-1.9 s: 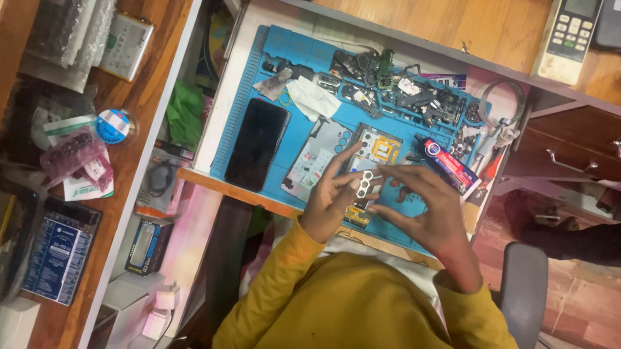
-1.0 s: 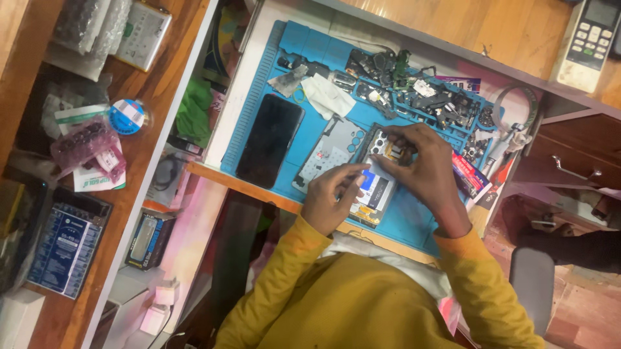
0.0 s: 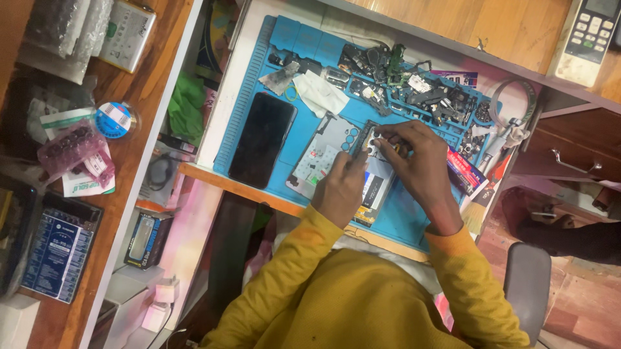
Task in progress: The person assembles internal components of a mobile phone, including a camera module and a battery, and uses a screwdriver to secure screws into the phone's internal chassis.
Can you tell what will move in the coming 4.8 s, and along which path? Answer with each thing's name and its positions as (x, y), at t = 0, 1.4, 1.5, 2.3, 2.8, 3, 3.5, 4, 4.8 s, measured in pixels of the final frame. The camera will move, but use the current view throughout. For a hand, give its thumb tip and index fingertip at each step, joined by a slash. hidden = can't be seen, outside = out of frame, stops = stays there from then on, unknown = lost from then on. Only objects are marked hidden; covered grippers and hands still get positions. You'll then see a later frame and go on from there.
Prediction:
left hand: (366, 171)/(366, 153) (366, 177)/(365, 152) (369, 165)/(361, 149) (370, 158)/(366, 152) (367, 159)/(365, 149) (372, 157)/(364, 151) (361, 163)/(365, 149) (365, 157)/(365, 144) (369, 152)/(364, 141)
right hand: (378, 145)/(380, 127) (376, 135)/(380, 124) (383, 133)/(380, 121) (381, 139)/(383, 127) (389, 144)/(381, 131) (390, 144)/(381, 132) (392, 145)/(383, 131) (391, 145)/(385, 131) (387, 139)/(380, 128)

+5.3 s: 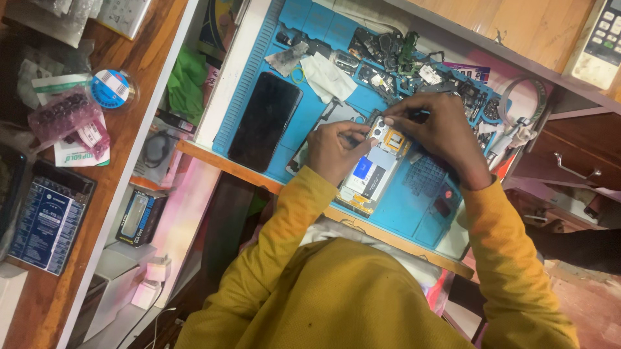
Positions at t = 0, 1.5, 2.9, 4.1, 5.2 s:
left hand: (374, 143)/(367, 129) (371, 146)/(367, 129) (370, 154)/(369, 144) (370, 160)/(369, 143) (373, 162)/(376, 141)
right hand: (387, 121)/(386, 109) (385, 145)/(392, 125) (379, 145)/(389, 127) (381, 143)/(393, 122) (396, 147)/(395, 117)

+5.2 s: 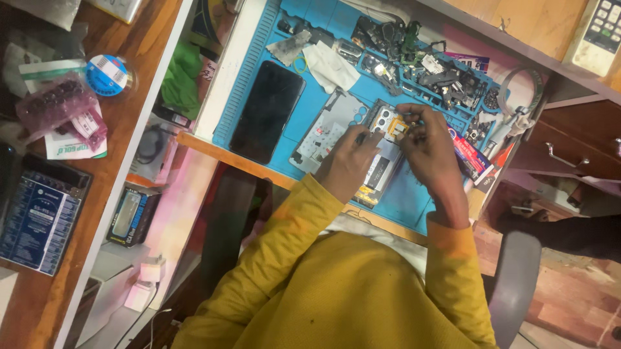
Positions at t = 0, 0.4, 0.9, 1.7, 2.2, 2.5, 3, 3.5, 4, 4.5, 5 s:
opened smartphone with exposed battery: (378, 158) (382, 157) (381, 157) (380, 156) (382, 156) (380, 156) (380, 157) (380, 157) (382, 157) (378, 154) (433, 162)
left hand: (378, 155)/(382, 133) (363, 156)/(379, 133) (383, 136)/(384, 115) (385, 135)/(382, 112) (387, 137)/(385, 112) (386, 138)/(384, 111) (384, 137)/(382, 112) (383, 136)/(383, 112) (387, 138)/(386, 112) (363, 123)/(364, 114) (395, 164)/(392, 129)
right hand: (402, 139)/(401, 109) (402, 141)/(406, 114) (404, 142)/(413, 116) (403, 141)/(412, 116) (403, 140)/(413, 116) (403, 140)/(412, 116) (402, 139)/(411, 117) (402, 139)/(411, 116) (408, 142)/(417, 120) (353, 160)/(418, 124) (451, 156)/(429, 126)

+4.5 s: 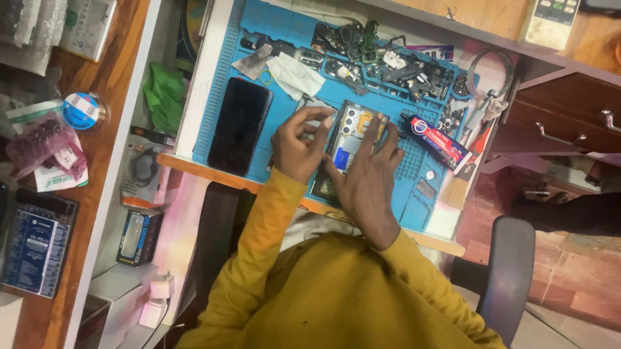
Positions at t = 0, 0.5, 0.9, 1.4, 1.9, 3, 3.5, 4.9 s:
opened smartphone with exposed battery: (349, 150) (400, 152) (383, 164) (378, 166) (380, 168) (355, 149) (352, 152) (349, 149)
left hand: (329, 122)/(330, 114) (360, 159)/(356, 125) (335, 144)/(342, 116) (341, 149)/(340, 112) (317, 139)/(325, 115) (319, 165)/(318, 148) (309, 175)/(283, 130) (308, 153)/(306, 147)
right hand: (326, 160)/(383, 117) (415, 144)/(394, 117) (417, 143)/(371, 133) (418, 146)/(367, 135) (421, 153)/(375, 130) (339, 149)/(378, 109) (326, 174)/(362, 124) (330, 165)/(325, 152)

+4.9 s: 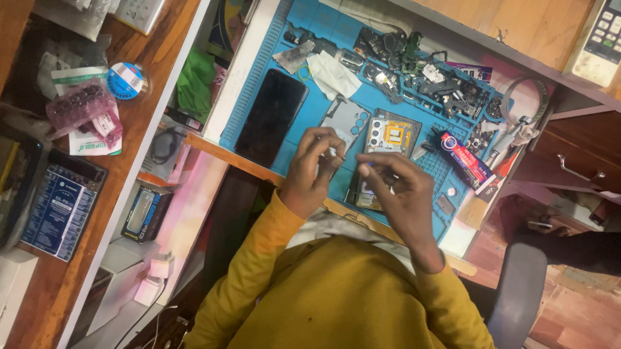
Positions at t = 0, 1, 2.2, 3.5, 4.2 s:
left hand: (342, 157)/(341, 150) (366, 171)/(375, 160) (371, 171)/(377, 155) (378, 158)/(381, 150) (379, 160)/(382, 159)
right hand: (364, 172)/(360, 159) (388, 179)/(379, 175) (391, 148)/(391, 151) (391, 163)/(388, 161) (393, 169)/(390, 160)

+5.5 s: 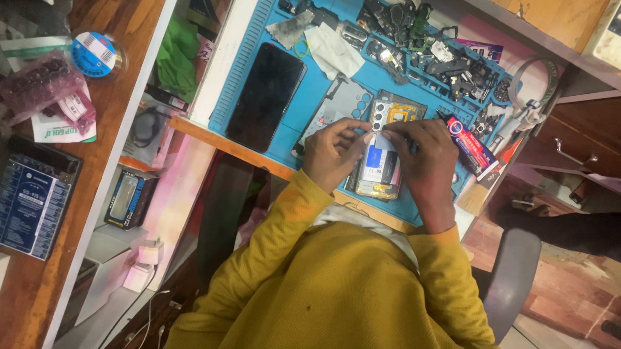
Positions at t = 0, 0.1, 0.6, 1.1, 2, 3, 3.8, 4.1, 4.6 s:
opened smartphone with exposed battery: (386, 146) (386, 146) (386, 146) (386, 146) (386, 146) (385, 148) (384, 148) (386, 149) (403, 160)
silver three-ring camera module cover: (378, 116) (378, 116) (378, 116) (378, 116) (378, 116) (377, 117) (375, 116) (380, 117) (393, 130)
left hand: (370, 138)/(370, 126) (371, 138)/(370, 127) (369, 137)/(368, 127) (367, 137)/(368, 126) (372, 142)/(370, 116) (373, 142)/(372, 107) (375, 133)/(368, 95) (381, 133)/(377, 98) (408, 153)/(399, 98)
right hand: (391, 134)/(393, 127) (390, 134)/(395, 123) (391, 136)/(389, 126) (388, 134)/(389, 125) (389, 135)/(391, 124) (389, 138)/(394, 125) (402, 126)/(408, 124) (417, 147)/(420, 146) (430, 158)/(428, 153)

